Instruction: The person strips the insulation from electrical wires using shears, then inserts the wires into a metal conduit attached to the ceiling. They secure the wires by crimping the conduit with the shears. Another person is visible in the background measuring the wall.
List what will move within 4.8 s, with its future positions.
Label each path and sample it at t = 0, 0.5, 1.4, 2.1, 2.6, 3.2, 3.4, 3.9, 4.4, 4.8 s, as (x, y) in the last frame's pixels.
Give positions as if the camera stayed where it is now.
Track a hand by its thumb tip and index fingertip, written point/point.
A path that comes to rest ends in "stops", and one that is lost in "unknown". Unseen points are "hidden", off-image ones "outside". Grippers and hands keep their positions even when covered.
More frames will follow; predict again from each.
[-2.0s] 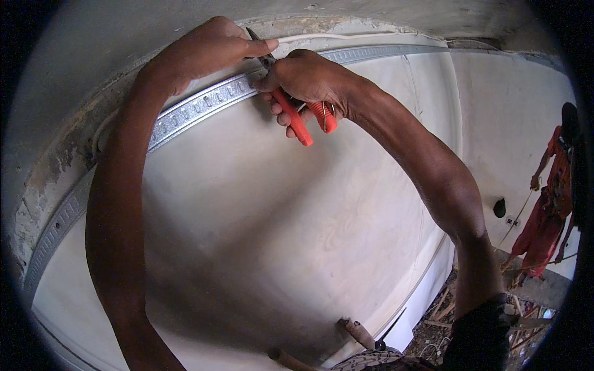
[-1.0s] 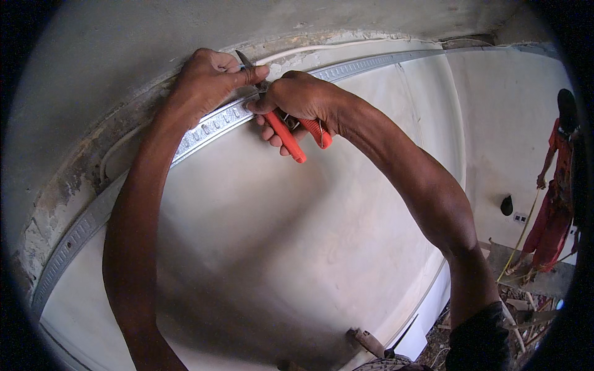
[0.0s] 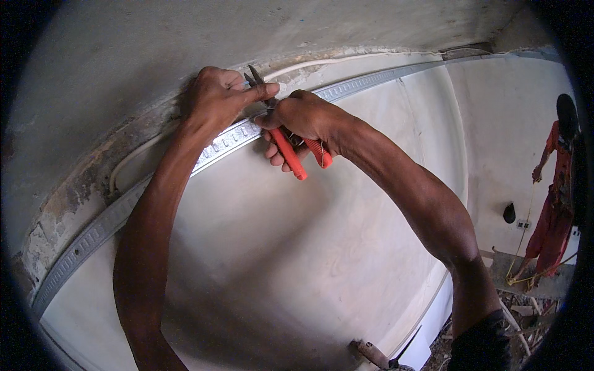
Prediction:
orange-handled shears: (280, 132) (273, 129) (320, 143) (301, 143) (291, 137) (284, 137) (283, 134) stops
white electrical cable with exposed wire ends: (280, 72) (287, 71) (275, 84) (279, 82) (275, 81) stops
left hand: (275, 93)/(235, 106) (274, 88)/(241, 103) (244, 92)/(243, 93) (247, 90)/(241, 87) (249, 87)/(240, 86) (248, 84)/(238, 85) (247, 81)/(239, 84) (246, 78)/(241, 84) (246, 79)/(241, 85) (243, 80)/(236, 78)
right hand: (264, 120)/(272, 138) (256, 111)/(253, 133) (297, 143)/(304, 164) (279, 140)/(285, 154) (270, 133)/(279, 146) (267, 130)/(274, 145) (261, 126)/(270, 144) (262, 120)/(273, 139) stops

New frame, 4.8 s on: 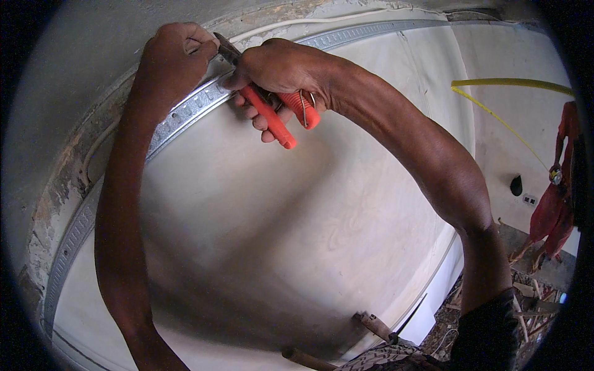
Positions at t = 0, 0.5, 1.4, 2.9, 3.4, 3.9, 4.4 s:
orange-handled shears: (258, 92) (244, 95) (259, 92) (254, 92) (249, 101) (256, 98) (262, 94)
white electrical cable with exposed wire ends: (245, 35) (234, 41) (243, 39) (243, 32) (242, 38) stops
left hand: (211, 43)/(204, 42) (204, 50)/(198, 50) (208, 48)/(205, 50) (204, 46)/(199, 48) (208, 48)/(199, 54) (208, 50)/(200, 56) (205, 55)/(202, 57)
right hand: (230, 85)/(243, 101) (220, 92)/(231, 109) (231, 89)/(244, 103) (226, 89)/(241, 104) (222, 93)/(242, 115) (231, 97)/(247, 115) (233, 96)/(248, 112)

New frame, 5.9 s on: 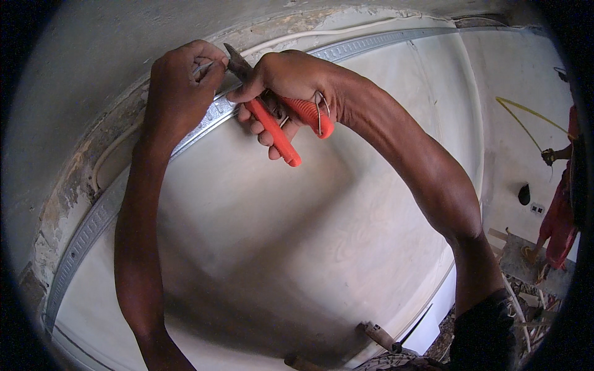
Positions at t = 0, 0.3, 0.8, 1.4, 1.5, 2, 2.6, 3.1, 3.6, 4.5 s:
orange-handled shears: (263, 103) (263, 103) (260, 101) (262, 99) (261, 99) (261, 99) (261, 103) (262, 101) (262, 103) (246, 28)
white electrical cable with exposed wire ends: (256, 48) (261, 48) (256, 48) (259, 46) (259, 46) (260, 45) (260, 44) (258, 44) (260, 41) (228, 61)
left hand: (221, 62)/(219, 59) (224, 63)/(222, 61) (222, 62)/(219, 61) (221, 60)/(224, 55) (222, 56)/(222, 55) (222, 52)/(219, 55) (224, 48)/(219, 55) (223, 48)/(219, 58) (220, 49)/(216, 59) (228, 58)/(219, 58)
right hand: (231, 102)/(245, 118) (237, 98)/(247, 117) (231, 101)/(243, 115) (237, 97)/(242, 110) (236, 97)/(241, 110) (232, 101)/(242, 111) (236, 104)/(240, 112) (233, 105)/(241, 116) (234, 101)/(243, 124) (249, 54)/(251, 33)

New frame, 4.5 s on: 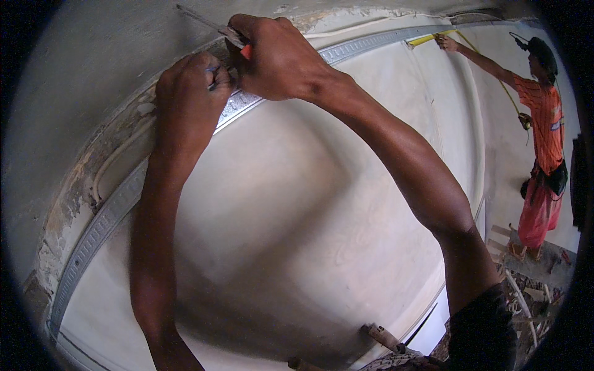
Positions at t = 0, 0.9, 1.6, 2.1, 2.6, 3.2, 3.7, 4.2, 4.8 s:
orange-handled shears: (238, 43) (245, 38) (277, 62) (274, 63) (281, 115) (267, 112) (274, 109) (271, 114) (272, 107)
white electrical cable with exposed wire ends: (221, 74) (220, 70) (231, 59) (230, 69) (253, 58) (259, 57) (268, 52) (266, 52) (272, 42)
left hand: (222, 71)/(213, 72) (208, 72)/(207, 69) (210, 70)/(219, 65) (212, 74)/(212, 73) (212, 78)/(211, 75) (224, 76)/(221, 74) (238, 78)/(236, 88) (258, 73)/(242, 89) (261, 68)/(234, 81)
right hand: (241, 67)/(242, 47) (243, 58)/(241, 43) (294, 76)/(298, 59) (283, 76)/(293, 60) (255, 123)/(274, 135) (238, 109)/(255, 123) (244, 102)/(255, 117) (244, 102)/(252, 121) (246, 98)/(253, 115)

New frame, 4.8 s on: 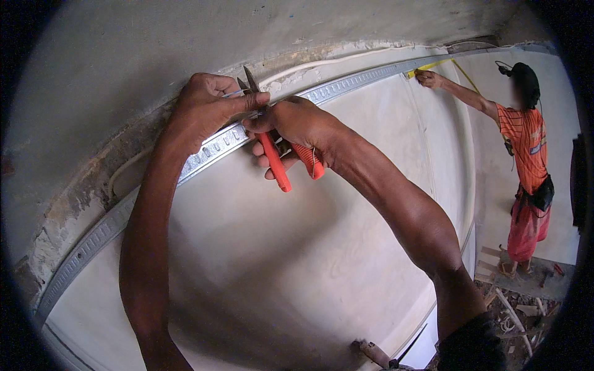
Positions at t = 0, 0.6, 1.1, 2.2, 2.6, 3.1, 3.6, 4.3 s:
orange-handled shears: (269, 133) (259, 127) (267, 131) (383, 334) (354, 347) (370, 341) (364, 337) (366, 336)
left hand: (263, 100)/(240, 107) (260, 95)/(237, 104) (242, 87)/(243, 84) outside outside outside outside unknown
right hand: (250, 124)/(253, 138) (241, 111)/(237, 124) (248, 121)/(243, 137) (385, 340)/(376, 335) (360, 359)/(348, 345) (372, 342)/(367, 340) (367, 340)/(369, 331) (375, 332)/(374, 328)

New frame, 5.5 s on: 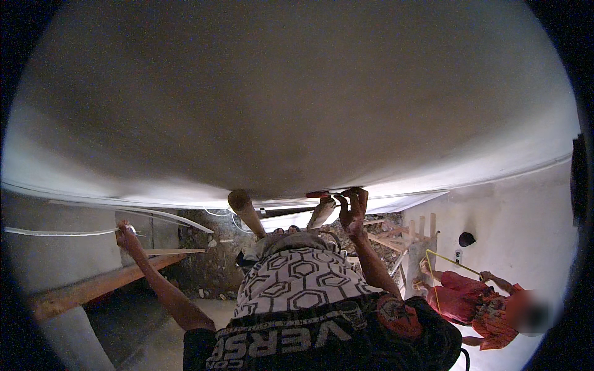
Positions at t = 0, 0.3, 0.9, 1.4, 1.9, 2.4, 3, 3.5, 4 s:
orange-handled shears: (329, 193) (331, 185) (331, 185) (352, 206) (345, 215) (350, 212) (326, 204) stops
long flat white cable: (102, 232) (110, 234) (140, 249) (137, 244) (146, 234) (141, 234) (142, 237) (149, 230) (160, 208)
left hand: (121, 222)/(123, 220) (127, 224)/(137, 224) (169, 241)/(168, 235) (176, 241)/(177, 231) (184, 239)/(191, 227) (189, 229)/(183, 233) (188, 238)/(189, 230) (200, 229)/(197, 224) (208, 213)/(201, 206)
right hand: (342, 198)/(343, 194) (341, 190)/(347, 186) (338, 189)/(344, 185) (350, 213)/(355, 213) (345, 221)/(344, 223) (347, 219)/(349, 221) (328, 211)/(328, 207) (323, 211)/(331, 206) (326, 207)/(330, 201)

